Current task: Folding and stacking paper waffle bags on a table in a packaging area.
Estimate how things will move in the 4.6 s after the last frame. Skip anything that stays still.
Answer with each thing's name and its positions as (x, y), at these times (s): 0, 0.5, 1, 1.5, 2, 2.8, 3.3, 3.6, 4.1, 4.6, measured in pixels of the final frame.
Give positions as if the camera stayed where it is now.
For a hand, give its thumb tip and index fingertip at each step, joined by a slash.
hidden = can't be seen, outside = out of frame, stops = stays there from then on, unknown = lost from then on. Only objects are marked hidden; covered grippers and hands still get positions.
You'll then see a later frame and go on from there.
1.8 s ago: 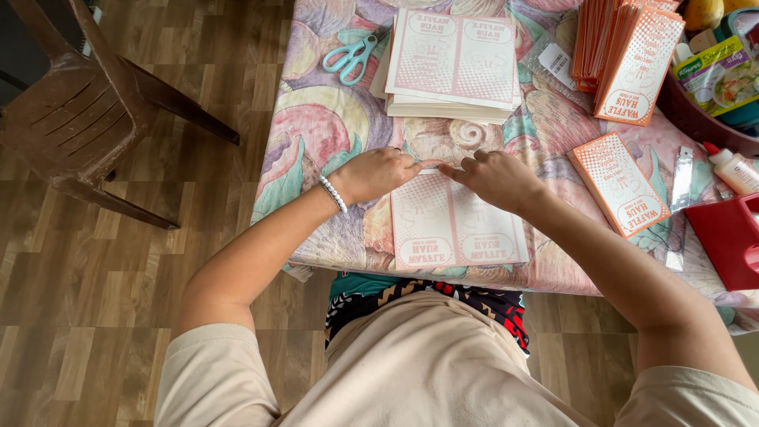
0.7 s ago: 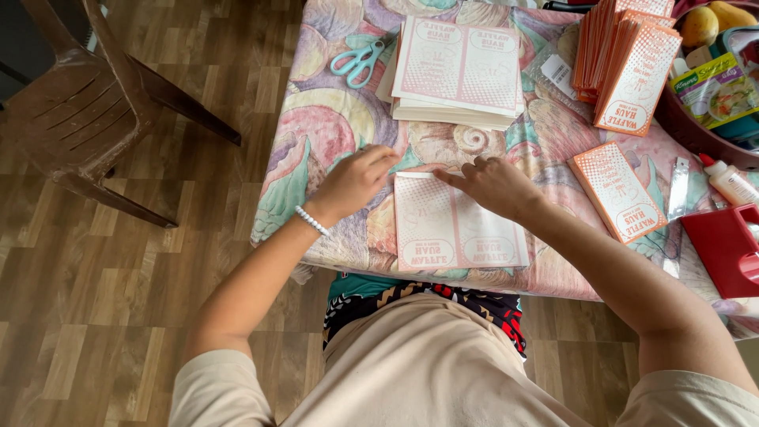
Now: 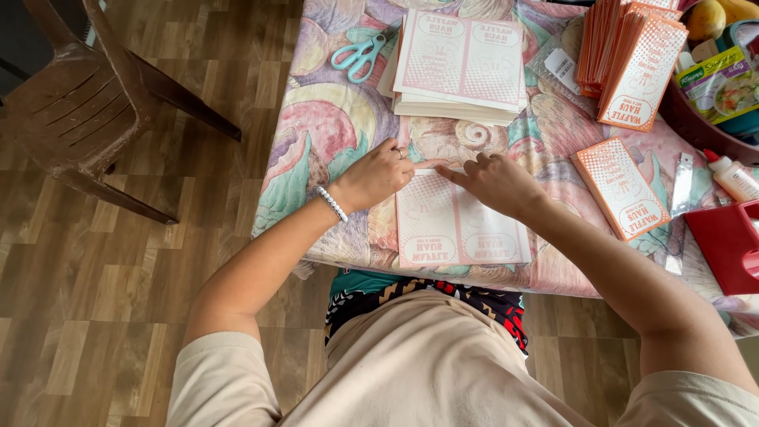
left hand: (403, 168)/(402, 176) (407, 169)/(403, 176) (404, 171)/(401, 175) (411, 183)/(437, 162) (424, 190)/(434, 168) (429, 187)/(443, 169) (427, 189)/(447, 167) (428, 193)/(448, 169) (432, 191)/(452, 168) (444, 189)/(461, 169)
right hand: (478, 176)/(444, 166) (476, 177)/(438, 166) (475, 175)/(439, 166) (473, 175)/(444, 167) (476, 176)/(465, 169) (489, 174)/(490, 173) (490, 173)/(488, 174) (486, 177)/(473, 171) (483, 177)/(472, 168) (503, 173)/(503, 177)

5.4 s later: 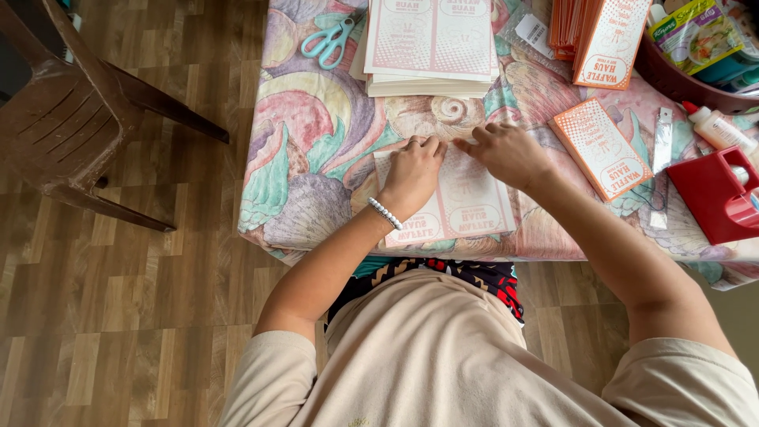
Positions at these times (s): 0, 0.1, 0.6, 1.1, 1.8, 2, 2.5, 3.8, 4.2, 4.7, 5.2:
orange and white paper waffle bag sheet: (442, 191) (441, 191) (441, 190) (445, 197) (449, 138) (448, 139) (453, 188) (425, 194) stops
left hand: (427, 165)/(439, 152) (425, 164)/(438, 150) (427, 162)/(438, 150) (443, 153)/(444, 146) (390, 141)/(396, 129) (382, 148)/(399, 139) (390, 178)/(400, 194) (375, 181)/(372, 157) stops
right hand: (482, 146)/(463, 143) (489, 140)/(466, 138) (516, 142)/(498, 143) (545, 181)/(556, 152) (477, 141)/(506, 98) (472, 141)/(521, 90) (478, 170)/(536, 110) (387, 139)/(379, 122) (390, 138)/(388, 134) (388, 137)/(383, 126) (385, 142)/(382, 136)

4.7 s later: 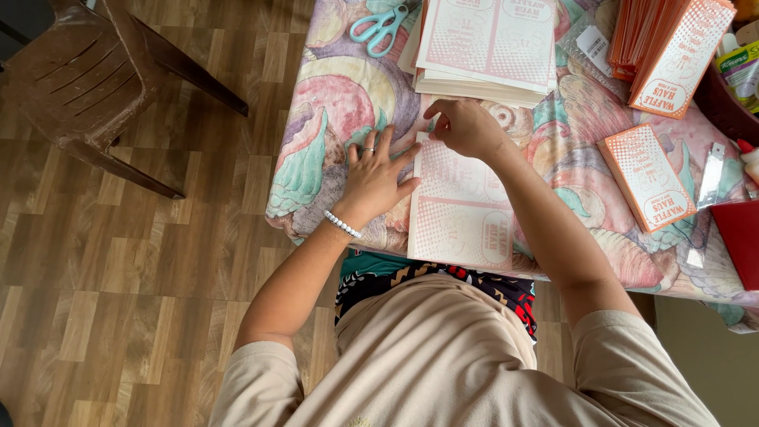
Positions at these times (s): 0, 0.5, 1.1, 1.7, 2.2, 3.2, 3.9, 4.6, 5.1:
left hand: (416, 180)/(417, 150) (416, 182)/(417, 149) (418, 180)/(415, 147) (408, 159)/(419, 143) (409, 160)/(422, 146) (411, 160)/(427, 143) (430, 157)/(453, 141) (430, 161)/(446, 145) (432, 165)/(450, 145)
right hand: (433, 135)/(429, 123) (429, 140)/(426, 133) (430, 144)/(425, 140) (429, 146)/(428, 147) (440, 143)/(442, 147) (462, 145)/(469, 151) (467, 149)/(472, 157) (474, 146)/(481, 159) (470, 150)/(471, 152)

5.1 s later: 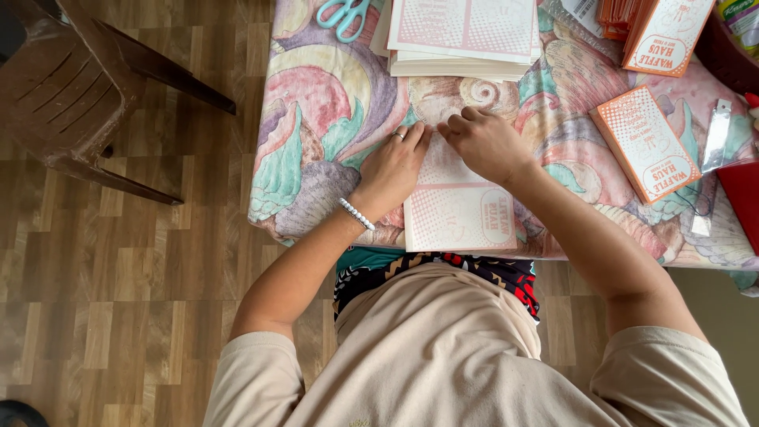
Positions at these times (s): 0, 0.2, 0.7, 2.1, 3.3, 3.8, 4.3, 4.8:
orange and white paper waffle bag sheet: (458, 187) (458, 185) (460, 187) (459, 185) (461, 179) (493, 145) (491, 165) (474, 199)
left hand: (412, 154)/(429, 131) (418, 148)/(435, 130) (421, 151)/(437, 126) (424, 149)/(449, 127) (445, 125)/(437, 120) (414, 156)/(415, 137) (420, 169)/(420, 154) (404, 167)/(407, 161)
right hand: (450, 135)/(452, 136) (454, 130)/(453, 131) (482, 126)/(490, 138) (485, 128)/(473, 122) (495, 151)/(527, 107) (514, 144)/(532, 130) (511, 159)/(529, 154) (528, 179)/(540, 170)

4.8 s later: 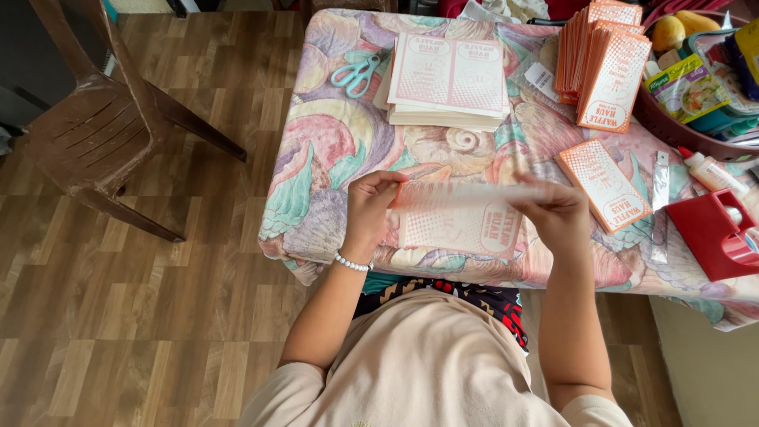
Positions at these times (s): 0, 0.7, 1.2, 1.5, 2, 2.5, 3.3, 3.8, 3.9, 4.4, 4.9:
orange and white paper waffle bag sheet: (460, 213) (443, 211) (465, 200) (458, 200) (432, 190) (438, 203) (427, 217) (449, 217) (451, 218) (463, 216) (432, 164)
left hand: (401, 186)/(403, 180) (437, 172)/(438, 119) (428, 188)/(423, 176) (424, 174)/(431, 166) (416, 156)/(421, 131) (422, 165)/(429, 152) (416, 170)/(414, 138) (424, 179)/(431, 174) (422, 179)/(429, 174) (430, 186)/(433, 171) (405, 183)/(406, 179)
right hand: (505, 197)/(513, 189) (448, 203)/(454, 139) (469, 197)/(488, 149) (486, 192)/(505, 158) (456, 207)/(467, 202) (479, 186)/(491, 165) (472, 206)/(482, 194) (499, 193)/(508, 175) (497, 193)/(508, 171) (500, 165)/(526, 133) (435, 188)/(433, 187)

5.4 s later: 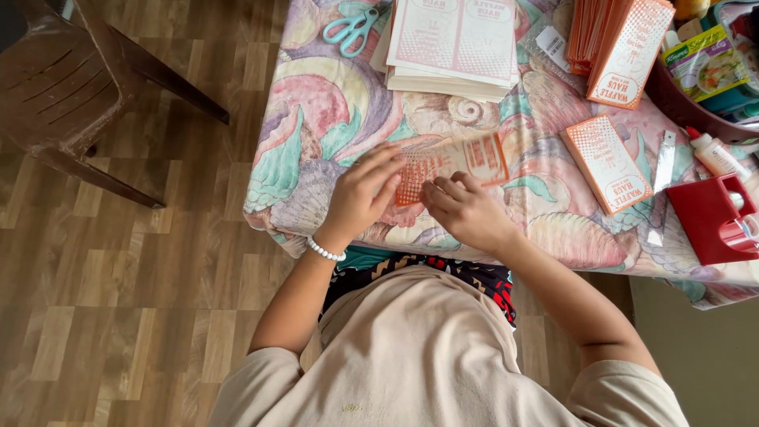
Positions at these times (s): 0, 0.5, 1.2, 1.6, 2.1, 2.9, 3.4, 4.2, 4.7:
orange and white paper waffle bag sheet: (451, 166) (442, 176) (444, 177) (445, 178) (440, 179) (442, 177) (445, 177) (441, 176) (437, 180)
left hand: (397, 176)/(408, 164) (411, 196)/(418, 175) (407, 203)/(412, 172) (404, 203)/(412, 166) (404, 204)/(412, 163) (402, 202)/(414, 165) (401, 203)/(412, 163) (404, 207)/(413, 164) (408, 206)/(419, 168)
right hand: (428, 199)/(426, 199) (435, 202)/(433, 199) (436, 209)/(438, 208) (434, 207)/(435, 205) (425, 168)/(423, 159) (450, 205)/(447, 205) (454, 204)/(449, 206) (451, 161)/(450, 153) (435, 160)/(434, 131)

